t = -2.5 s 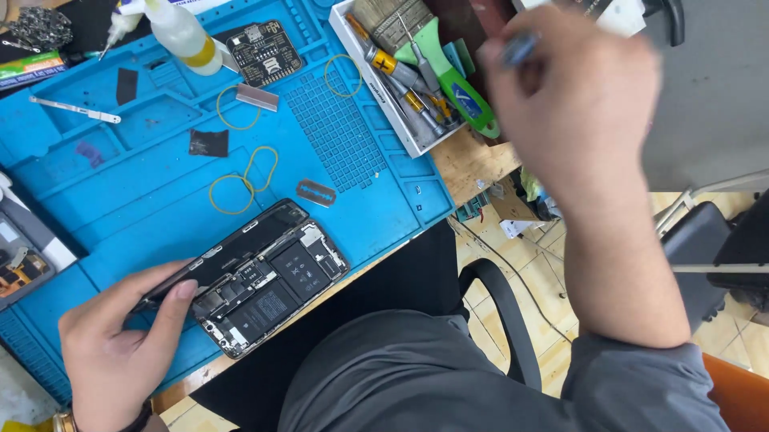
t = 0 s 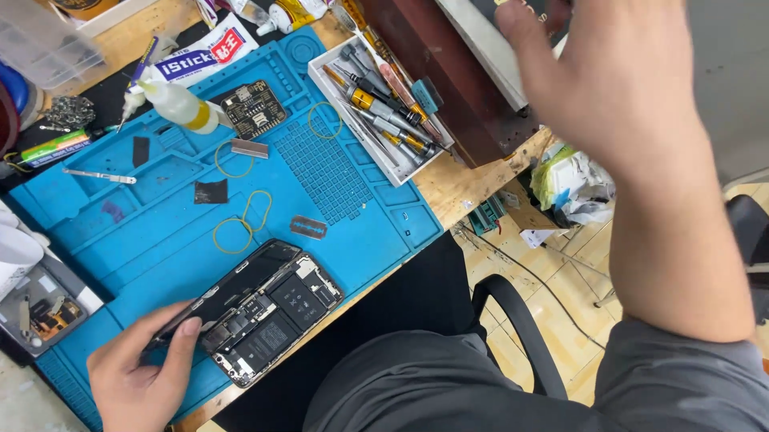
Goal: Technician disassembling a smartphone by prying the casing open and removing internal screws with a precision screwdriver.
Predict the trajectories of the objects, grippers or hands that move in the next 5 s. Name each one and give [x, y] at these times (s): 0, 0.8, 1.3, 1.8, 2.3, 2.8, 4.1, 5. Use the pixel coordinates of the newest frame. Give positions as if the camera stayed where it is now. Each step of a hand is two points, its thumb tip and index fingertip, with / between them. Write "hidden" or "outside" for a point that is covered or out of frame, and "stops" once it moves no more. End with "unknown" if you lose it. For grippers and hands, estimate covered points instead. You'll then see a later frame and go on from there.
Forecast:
opened smartphone with lifted screen: [255, 312] [259, 310] [237, 314] [176, 339] [169, 344] [154, 358] [162, 355] [179, 333]
dark blue precision screwdriver: hidden [494, 128] [336, 311] [278, 314] [268, 322] [242, 325] [342, 280] [328, 278]
left hand: [192, 322]/[187, 305] [195, 315]/[196, 300] [186, 318]/[192, 298] [148, 338]/[157, 312] [145, 336]/[156, 314] [130, 351]/[146, 329] [157, 344]/[142, 328] [167, 331]/[154, 309]
right hand: [497, 39]/[503, 42] [463, 111]/[439, 117] [329, 307]/[328, 300] [257, 326]/[276, 298] [251, 333]/[265, 306] [237, 341]/[225, 305] [340, 301]/[338, 265] [337, 287]/[303, 253]

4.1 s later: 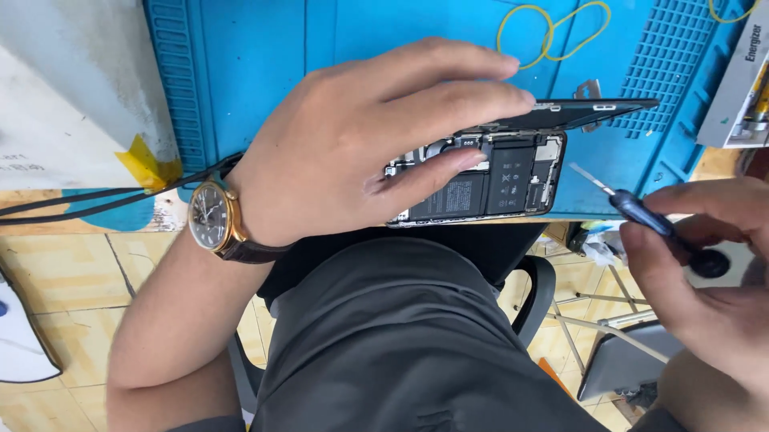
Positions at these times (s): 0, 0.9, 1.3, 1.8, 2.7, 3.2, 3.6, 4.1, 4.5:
opened smartphone with lifted screen: [493, 166] [531, 153] [516, 156] [485, 157] [503, 150] [495, 152] [497, 151] [487, 150] [476, 149]
dark blue precision screwdriver: [649, 220] [610, 199] [612, 242] [552, 191] [578, 163] [596, 272] [587, 214] [470, 263] [456, 275]
left hand: [478, 141]/[517, 108] [496, 133]/[534, 90] [489, 135]/[530, 94] [475, 118]/[511, 89] [481, 114]/[520, 85] [480, 116]/[514, 91] [478, 111]/[514, 88] [473, 104]/[502, 90] [461, 97]/[483, 95]
right hand: [623, 239]/[645, 197] [609, 215]/[602, 147] [625, 249]/[577, 207] [567, 208]/[572, 198] [572, 162]/[572, 149] [561, 264]/[562, 262] [565, 180]/[561, 169] [481, 213]/[445, 204] [449, 209]/[432, 215]

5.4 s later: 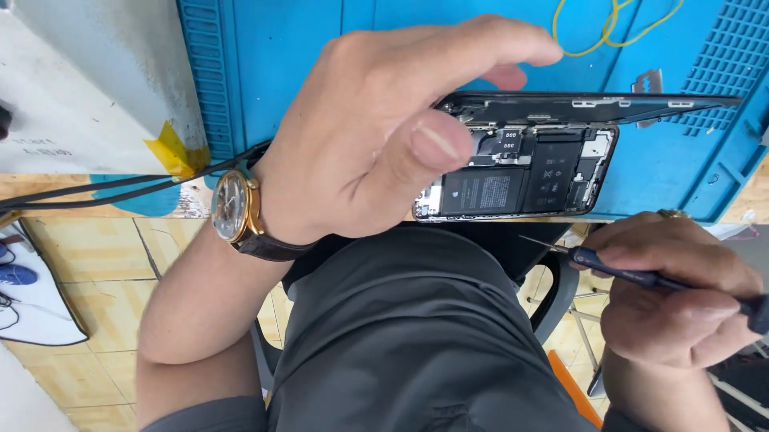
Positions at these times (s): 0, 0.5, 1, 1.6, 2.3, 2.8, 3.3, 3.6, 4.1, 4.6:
opened smartphone with lifted screen: [523, 156] [540, 157] [556, 153] [550, 151] [462, 176] [499, 166] [564, 154] [569, 145] [567, 144] [553, 147]
dark blue precision screwdriver: [637, 275] [623, 266] [680, 214] [640, 214] [606, 185] [560, 174] [578, 178] [673, 212] [657, 218] [634, 227]
left hand: [435, 145]/[545, 53] [538, 128]/[540, 86] [535, 111]/[541, 102] [531, 110]/[542, 102] [475, 122]/[467, 127] [505, 114]/[499, 121] [537, 110]/[547, 102] [533, 106]/[544, 101] [530, 100]/[541, 92] [530, 105]/[542, 93]
right hand: [704, 303]/[621, 263] [620, 269]/[587, 241] [676, 216]/[658, 182] [633, 213]/[621, 188] [575, 202]/[607, 165] [592, 210]/[557, 169] [613, 243]/[592, 183] [660, 249]/[681, 211] [639, 226]/[663, 203] [626, 233]/[600, 165]

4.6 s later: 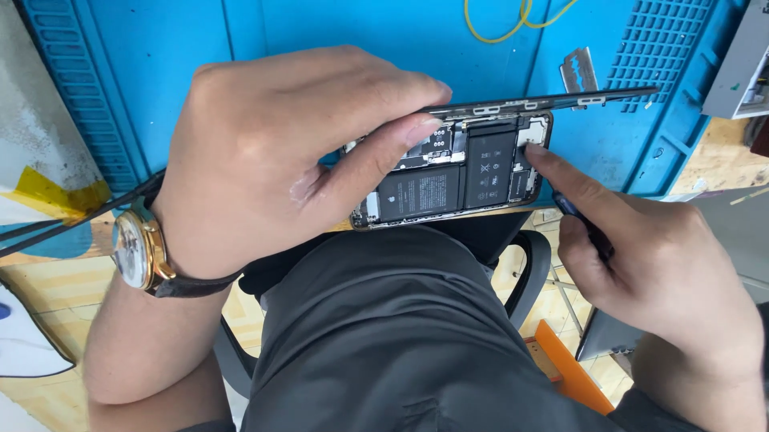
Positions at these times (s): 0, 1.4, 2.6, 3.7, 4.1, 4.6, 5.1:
opened smartphone with lifted screen: [457, 162] [392, 163] [378, 167] [397, 165] [393, 164] [390, 169] [404, 159]
dark blue precision screwdriver: [579, 218] [434, 188] [422, 195] [474, 187] [464, 180] [451, 186] [451, 179]
left hand: [424, 119]/[439, 102] [380, 120]/[383, 114] [373, 120]/[372, 117] [380, 109]/[382, 112] [381, 115]/[384, 114] [381, 117]/[386, 117] [395, 110]/[404, 110]
right hand: [573, 224]/[541, 157] [456, 215]/[447, 191] [467, 234]/[416, 203] [481, 215]/[492, 186] [479, 206]/[480, 175] [467, 223]/[461, 182] [485, 213]/[447, 187]

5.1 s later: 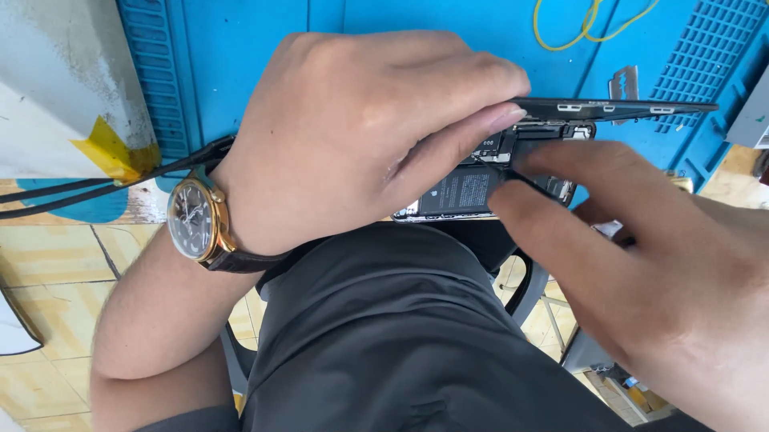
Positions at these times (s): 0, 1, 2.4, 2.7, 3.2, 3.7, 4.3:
opened smartphone with lifted screen: [505, 154] [560, 147] [519, 145] [525, 145] [526, 143] [585, 154] [601, 153]
dark blue precision screwdriver: [519, 180] [623, 211] [552, 183] [537, 184] [533, 177] [611, 225] [618, 205]
left hand: [509, 104]/[510, 106] [530, 100]/[544, 85] [506, 89]/[509, 92] [509, 94]/[517, 92] [514, 94]/[522, 88] [544, 114]/[558, 88] [552, 105]/[562, 82]
right hand: [549, 216]/[515, 187] [617, 216]/[604, 183] [575, 220]/[571, 189] [565, 229]/[558, 189] [566, 233]/[543, 193] [621, 267]/[581, 218] [629, 220]/[609, 178]

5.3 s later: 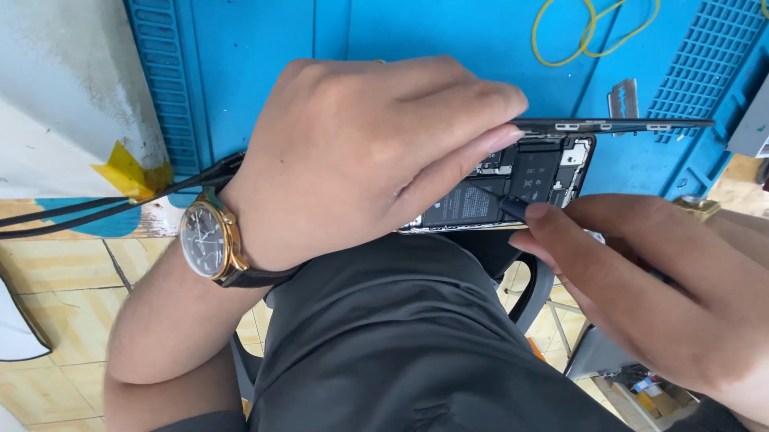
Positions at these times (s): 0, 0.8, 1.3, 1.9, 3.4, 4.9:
opened smartphone with lifted screen: [511, 174] [509, 175] [507, 174] [520, 169] [503, 165] [476, 187]
dark blue precision screwdriver: [519, 210] [531, 231] [528, 232] [528, 222] [499, 226] [496, 205]
left hand: [501, 128]/[506, 114] [498, 130]/[496, 124] [501, 132]/[509, 116] [499, 122]/[512, 107] [495, 123]/[501, 112] [485, 160]/[440, 155]
right hand: [534, 266]/[530, 209] [543, 251]/[477, 213] [541, 264]/[497, 224] [571, 241]/[551, 206] [540, 211]/[514, 195] [532, 259]/[505, 198]

